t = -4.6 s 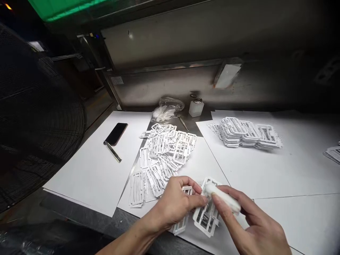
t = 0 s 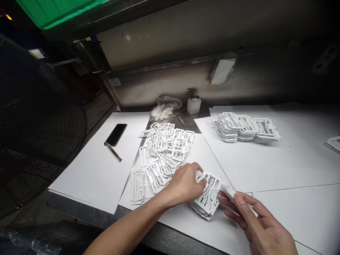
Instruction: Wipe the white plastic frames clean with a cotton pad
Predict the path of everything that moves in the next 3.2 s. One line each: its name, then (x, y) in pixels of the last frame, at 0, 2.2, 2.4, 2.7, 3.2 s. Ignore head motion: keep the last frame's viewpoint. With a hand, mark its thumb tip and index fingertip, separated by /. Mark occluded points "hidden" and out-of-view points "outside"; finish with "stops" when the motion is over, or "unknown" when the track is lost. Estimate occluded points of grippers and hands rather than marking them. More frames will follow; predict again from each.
bunch of white plastic frames: hidden (163, 226) (163, 217) (164, 218) (183, 183)
white plastic frame: (208, 192) (176, 221) (171, 209) (172, 207) hidden
left hand: (208, 179)/(204, 173) (169, 192)/(187, 195) (164, 186)/(182, 186) (166, 187)/(181, 184) (202, 194)/(198, 178)

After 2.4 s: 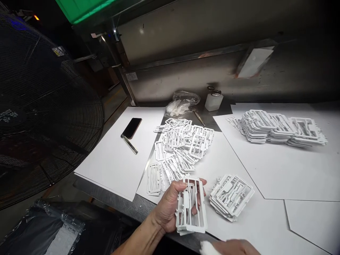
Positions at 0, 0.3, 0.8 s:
bunch of white plastic frames: (185, 211) (187, 212) (206, 181)
left hand: (186, 182)/(203, 183) (188, 183)/(203, 181) (228, 194)/(222, 177)

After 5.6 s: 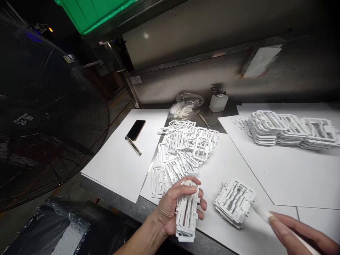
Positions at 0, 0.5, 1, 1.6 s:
white cotton pad: hidden (261, 188) (258, 221) (254, 212)
bunch of white plastic frames: (187, 211) (196, 214) (205, 217) (201, 226)
white plastic frame: (236, 199) (242, 202) (239, 225) (234, 230)
left hand: (197, 190)/(199, 183) (235, 207)/(229, 190) (239, 222)/(229, 200) (235, 233)/(227, 208)

